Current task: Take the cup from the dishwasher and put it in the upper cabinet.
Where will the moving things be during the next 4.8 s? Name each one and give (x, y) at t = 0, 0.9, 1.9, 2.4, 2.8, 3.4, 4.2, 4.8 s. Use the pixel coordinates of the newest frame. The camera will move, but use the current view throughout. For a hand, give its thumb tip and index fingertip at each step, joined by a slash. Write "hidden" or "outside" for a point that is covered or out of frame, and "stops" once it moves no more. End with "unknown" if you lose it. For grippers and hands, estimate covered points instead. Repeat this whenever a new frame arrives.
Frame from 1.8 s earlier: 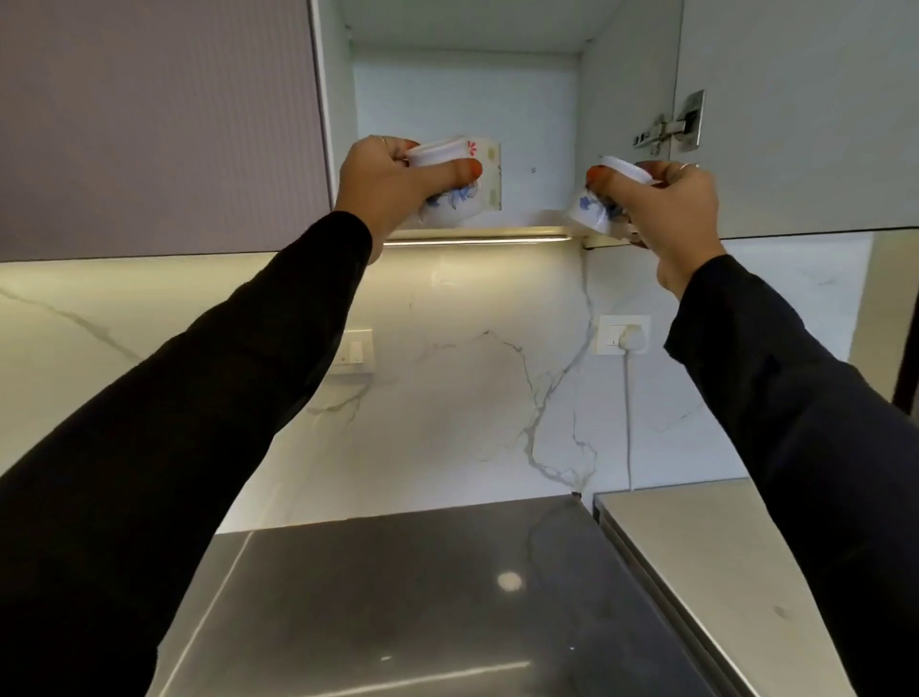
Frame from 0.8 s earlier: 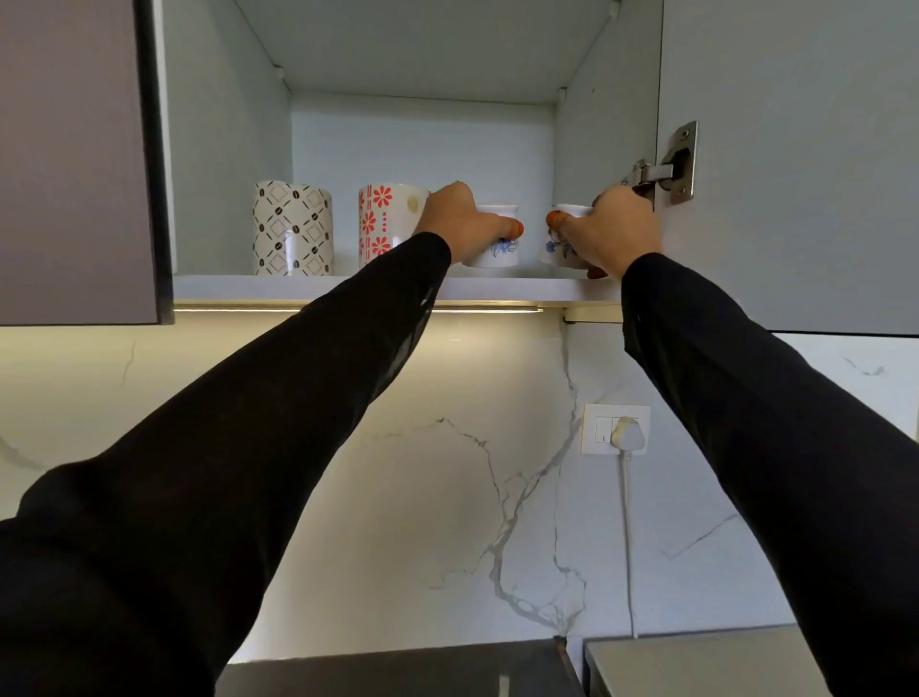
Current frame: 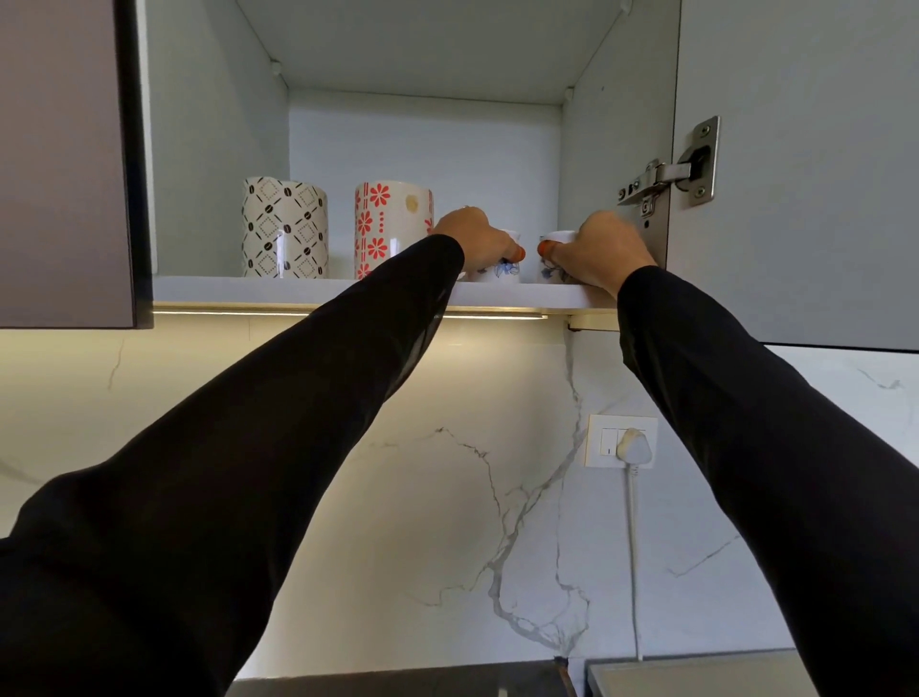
cabinet door with taped drawing: (800, 172) (800, 172) outside outside hidden hidden outside outside
left hand: (521, 237)/(487, 237) (447, 202)/(453, 189) (346, 196)/(371, 172) unknown
right hand: (545, 239)/(570, 250) (637, 321)/(631, 324) outside unknown

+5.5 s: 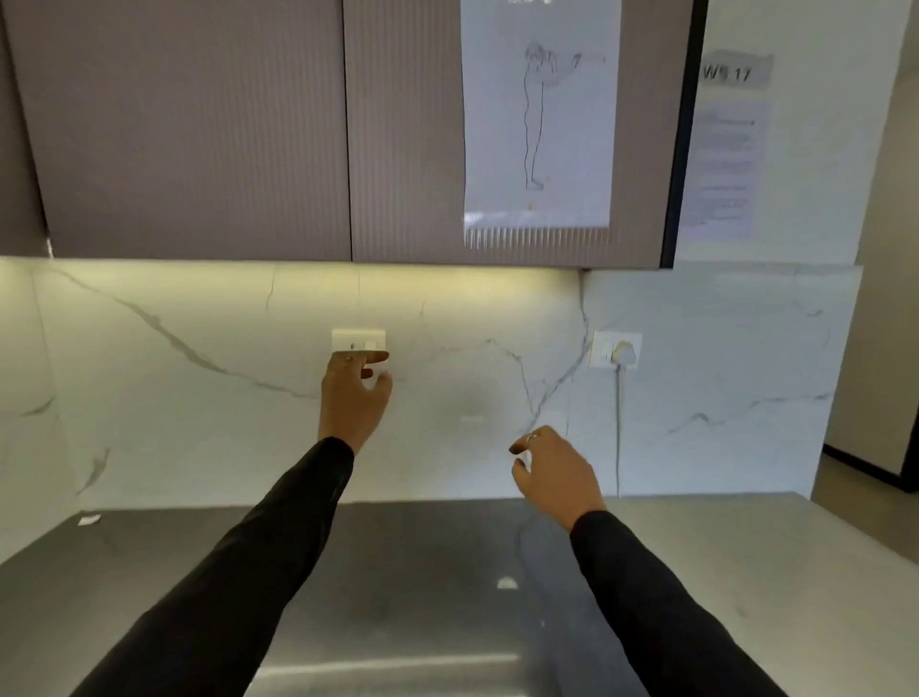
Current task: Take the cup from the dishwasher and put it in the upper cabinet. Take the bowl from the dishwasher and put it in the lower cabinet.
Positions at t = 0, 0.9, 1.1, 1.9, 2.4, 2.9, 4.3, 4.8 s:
left hand: (385, 371)/(384, 354) outside outside outside outside outside outside outside
right hand: (516, 453)/(511, 443) outside outside outside outside outside outside outside

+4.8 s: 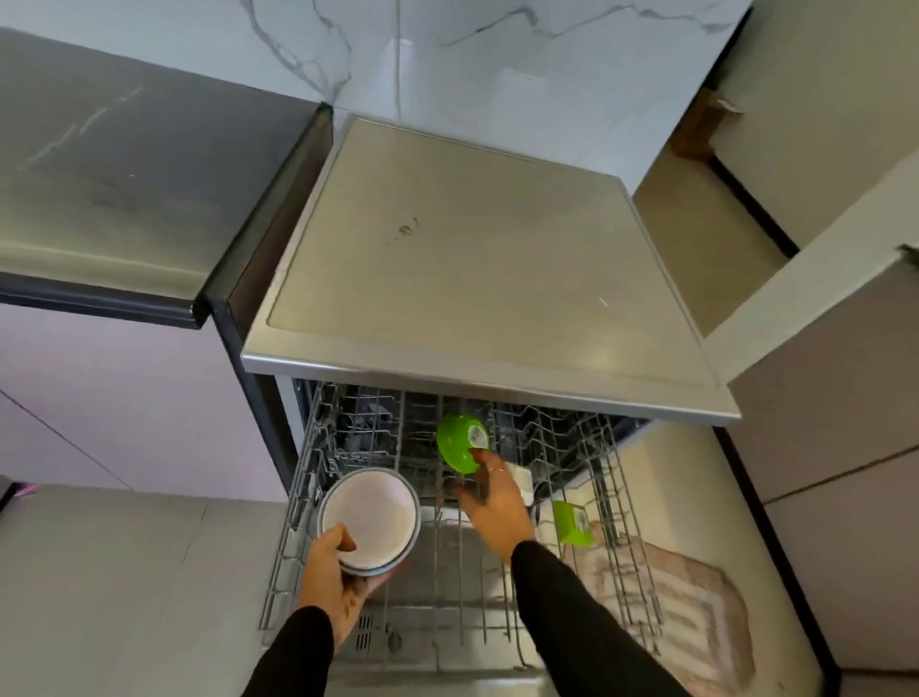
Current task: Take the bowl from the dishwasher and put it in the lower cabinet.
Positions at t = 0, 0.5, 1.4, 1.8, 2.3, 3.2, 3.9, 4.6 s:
light blue bowl: (369, 526) (384, 492) (400, 540) (383, 538) (405, 538) hidden hidden hidden
white floral bowl: (369, 519) (382, 489) hidden hidden hidden hidden hidden hidden
round green bowl: (462, 443) (450, 444) (402, 514) (383, 514) (405, 518) (415, 538) (399, 535) (382, 535)
small white square dish: (520, 483) (520, 483) (520, 483) (520, 483) (513, 485) (421, 535) (398, 534) (384, 534)
small green square dish: (573, 525) (573, 525) (573, 525) (573, 525) (573, 525) (573, 525) (510, 508) (416, 483)
left hand: (359, 543)/(366, 520) (374, 501)/(376, 479) (345, 500)/(410, 501) (371, 549)/(382, 515) (394, 550)/(396, 517) (400, 558)/(408, 516) (382, 562)/(390, 526) (361, 565)/(364, 514)
right hand: (449, 489)/(466, 452) (459, 476)/(438, 413) (392, 577)/(428, 494) (479, 494)/(493, 447) (514, 509)/(511, 458) (440, 570)/(424, 502) (571, 524)/(549, 487) (422, 536)/(434, 463)

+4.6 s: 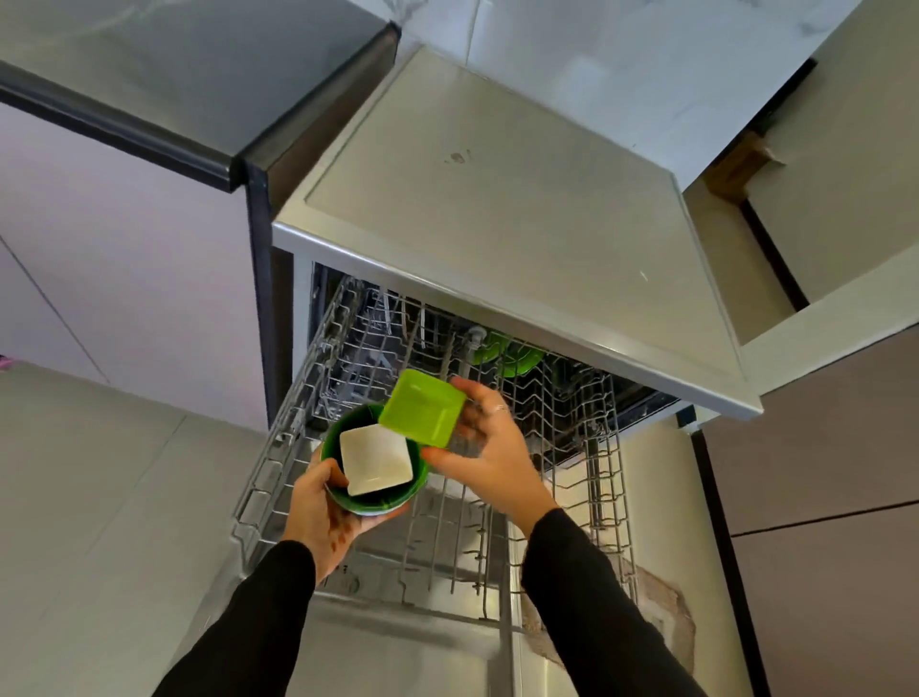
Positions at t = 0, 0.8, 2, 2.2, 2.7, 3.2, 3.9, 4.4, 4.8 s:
round green bowl: (373, 458) outside outside outside outside outside outside outside outside
small green square dish: (422, 408) outside outside outside outside outside outside outside outside
mauve cabinet door with black handle: (129, 280) (129, 280) (129, 280) (160, 273) (121, 296) (77, 365) (176, 428) (241, 414) (241, 414)
left hand: (348, 480)/(358, 435) outside outside outside outside outside outside outside outside
right hand: (423, 456)/(448, 388) outside outside outside outside outside outside/(11, 490) outside outside

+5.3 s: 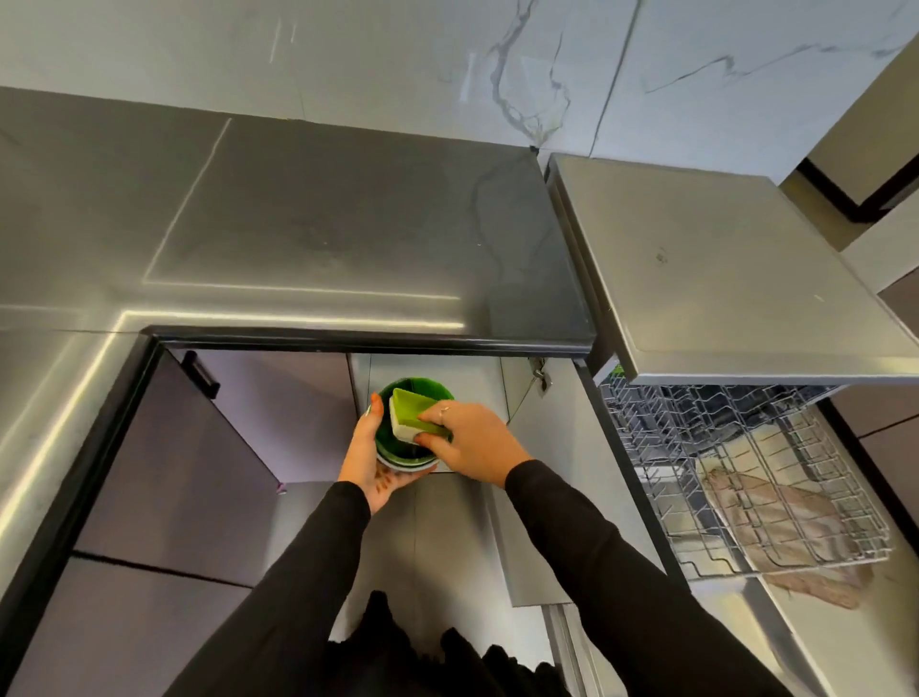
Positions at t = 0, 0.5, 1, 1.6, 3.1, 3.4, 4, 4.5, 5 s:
light blue bowl: (409, 446) (401, 417) (386, 429) (378, 459) hidden hidden hidden hidden (379, 447)
round green bowl: (414, 421) (406, 400) (391, 414) (380, 449) (374, 452) (375, 458) (377, 455) (381, 452) (433, 383)
small white square dish: (411, 421) (416, 401) (399, 410) (421, 404) (393, 368) (388, 368) stops
small green square dish: (418, 411) (435, 397) (424, 408) (415, 417) (384, 398) stops
left hand: (381, 396)/(407, 408) (387, 410)/(385, 385) (381, 427)/(377, 397) (368, 458)/(368, 444) (366, 463)/(362, 438) (367, 464)/(364, 442) (368, 461)/(366, 441) (342, 439)/(378, 440) (367, 432)/(370, 430)
right hand: (417, 434)/(415, 413) (433, 391)/(438, 376) (382, 409)/(411, 379) (418, 398)/(431, 396) (393, 364)/(402, 364) (385, 363)/(392, 364) (390, 359)/(398, 352) (408, 478)/(397, 471) (450, 389)/(445, 390)

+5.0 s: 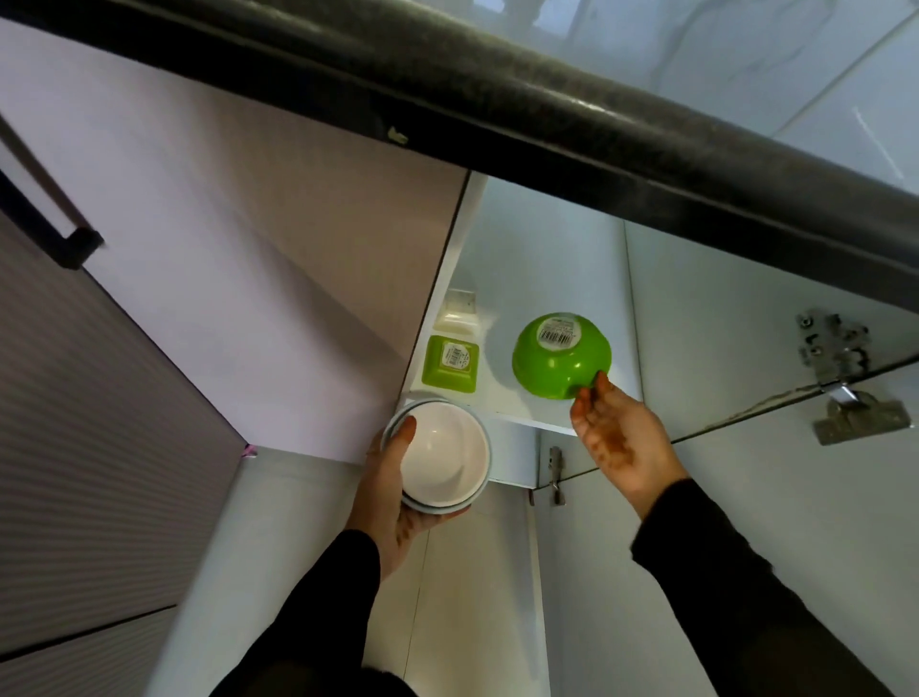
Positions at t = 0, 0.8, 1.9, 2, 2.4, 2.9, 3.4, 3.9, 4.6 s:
light blue bowl: (437, 458) (428, 470) (476, 423) (484, 429) (503, 419) (511, 411) (573, 387) (592, 387) (624, 386)
white floral bowl: (438, 454) (430, 467) (489, 403) (493, 399) (625, 370) (606, 350) (609, 336) (621, 329) (621, 329)
round green bowl: (561, 356) (530, 317) stops
left hand: (420, 424)/(423, 420) (423, 477)/(417, 431) (491, 412)/(484, 396) (504, 457)/(487, 395) (522, 428)/(486, 395) (539, 423)/(490, 383) (607, 405)/(540, 349) (613, 416)/(586, 343) (616, 407)/(590, 362)
right hand: (594, 377)/(585, 375) (534, 337)/(527, 341) (528, 449)/(510, 432) (534, 441)/(526, 431) (653, 392)/(634, 387) (609, 371)/(598, 367) (614, 366)/(608, 367) (624, 435)/(618, 433) (662, 442)/(654, 428)

